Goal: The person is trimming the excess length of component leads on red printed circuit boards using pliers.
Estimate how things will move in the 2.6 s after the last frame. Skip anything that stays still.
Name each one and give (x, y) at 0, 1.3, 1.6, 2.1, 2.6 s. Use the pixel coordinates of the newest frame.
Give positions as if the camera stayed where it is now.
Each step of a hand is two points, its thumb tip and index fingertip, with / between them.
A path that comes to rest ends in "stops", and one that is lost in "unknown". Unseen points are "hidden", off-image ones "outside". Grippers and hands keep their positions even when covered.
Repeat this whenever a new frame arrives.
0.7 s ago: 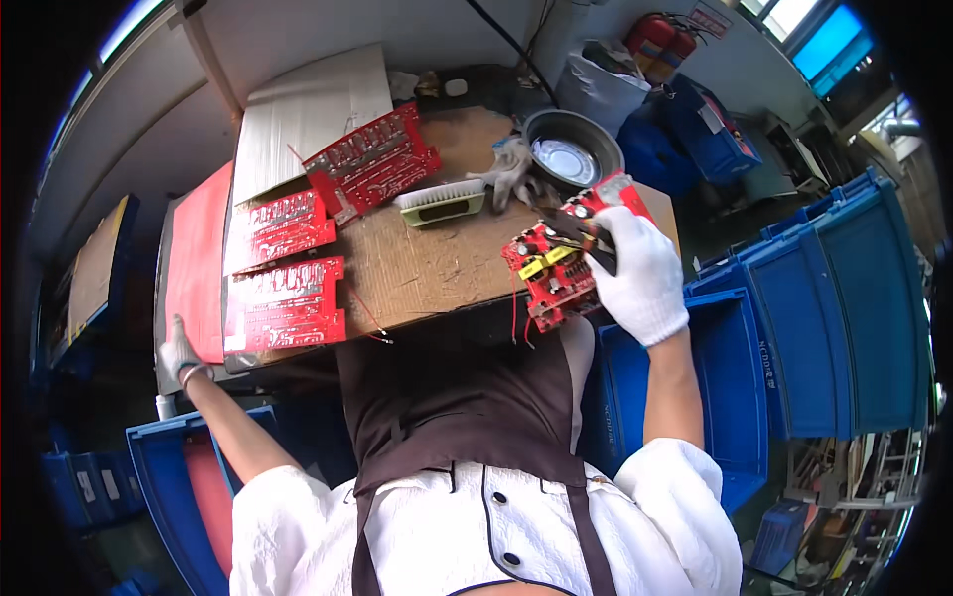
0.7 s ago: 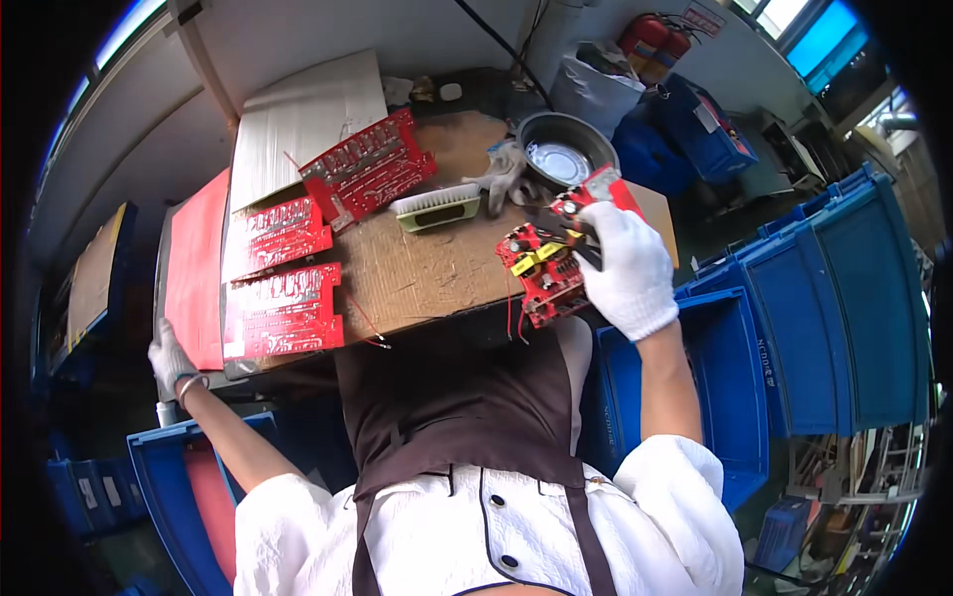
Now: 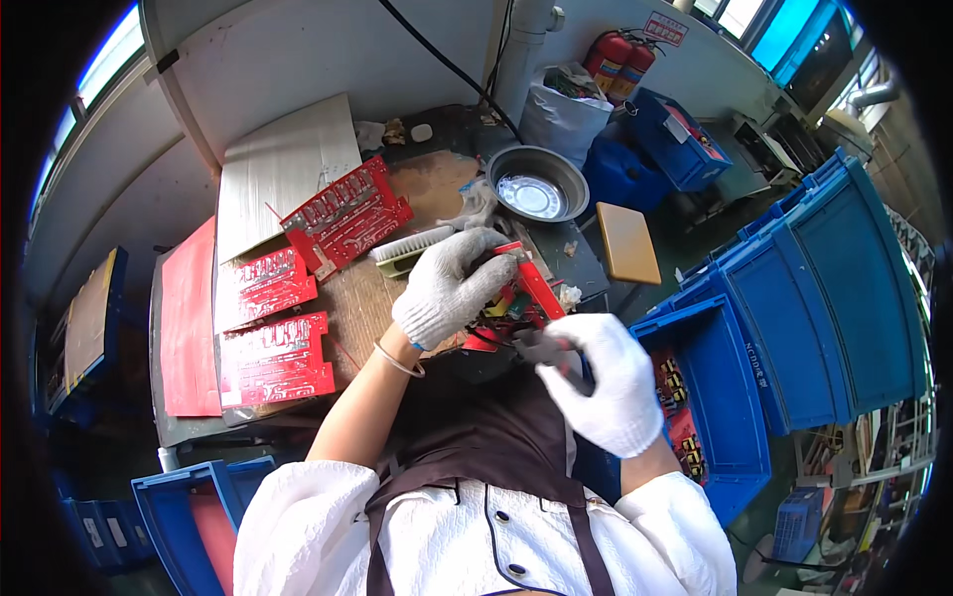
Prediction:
red circuit board with yellow components: (509, 302) (489, 334) (491, 344) (495, 348) (512, 337)
cutting pliers with dark red handles: (552, 353) hidden (581, 332) (584, 330) (602, 319)
left hand: (506, 268)/(504, 253) (483, 319)/(467, 253) (481, 324)/(464, 251) (476, 320)/(462, 258) (486, 307)/(483, 251)
right hand: (545, 363)/(553, 326) (531, 359)/(519, 331) (566, 364)/(556, 345) (590, 349)/(592, 330) (603, 330)/(604, 313)

